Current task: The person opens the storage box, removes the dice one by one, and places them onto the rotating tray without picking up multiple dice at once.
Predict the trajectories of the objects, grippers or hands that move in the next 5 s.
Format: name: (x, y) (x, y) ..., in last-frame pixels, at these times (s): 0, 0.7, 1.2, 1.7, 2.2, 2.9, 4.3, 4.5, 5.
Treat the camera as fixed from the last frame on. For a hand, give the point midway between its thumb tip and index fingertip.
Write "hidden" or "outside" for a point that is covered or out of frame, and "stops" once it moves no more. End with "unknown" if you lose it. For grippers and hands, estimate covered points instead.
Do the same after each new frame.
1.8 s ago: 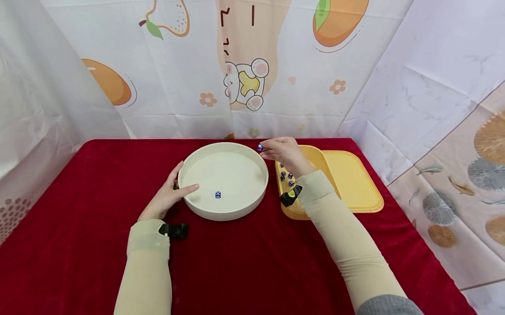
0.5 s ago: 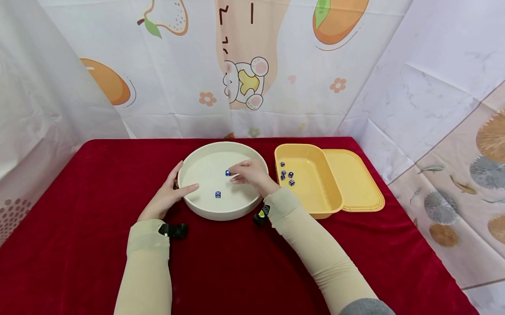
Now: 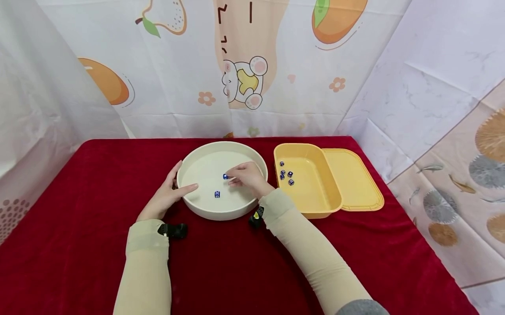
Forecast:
right hand: (223, 175) (222, 182) (222, 181) (222, 176) (224, 163) (250, 143) (284, 153) (283, 155) (282, 159)

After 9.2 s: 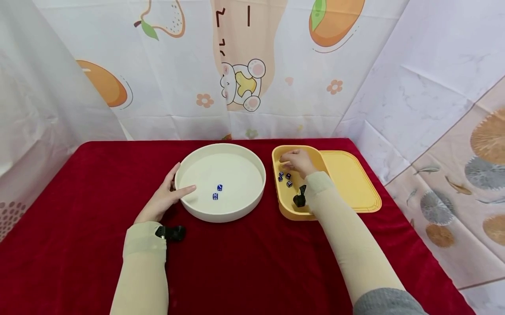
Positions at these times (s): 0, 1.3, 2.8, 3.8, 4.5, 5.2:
blue die with white dots: hidden (256, 152) (226, 185) (225, 191) stops
right hand: (280, 159) (252, 153) (221, 190) (220, 196) (222, 197) (219, 191)

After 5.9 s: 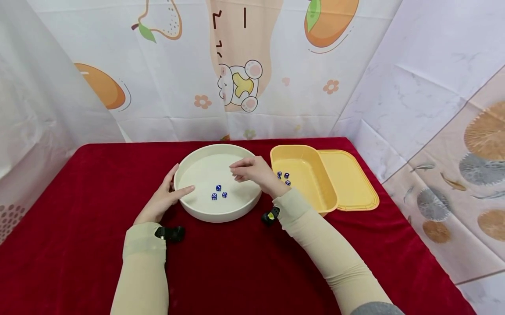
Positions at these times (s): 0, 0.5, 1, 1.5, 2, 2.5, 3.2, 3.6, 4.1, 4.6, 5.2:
right hand: (227, 170) (247, 154) (268, 151) (276, 157) (280, 163) (280, 168) (278, 173) stops

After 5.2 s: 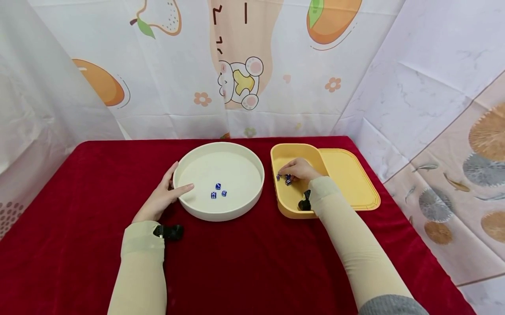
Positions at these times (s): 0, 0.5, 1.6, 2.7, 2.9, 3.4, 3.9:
blue die with white dots: (279, 175) hidden hidden hidden hidden hidden (227, 177)
right hand: (278, 174) (277, 174) (276, 164) (249, 152) (240, 156) (225, 171) (220, 178)

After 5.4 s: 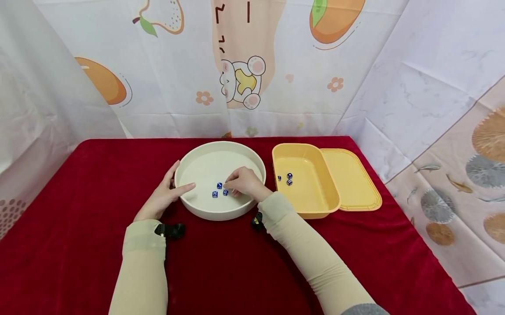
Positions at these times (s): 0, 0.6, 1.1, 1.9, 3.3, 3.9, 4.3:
right hand: (221, 188) (221, 188) (221, 187) (222, 182) (245, 145) (272, 143) (279, 152)

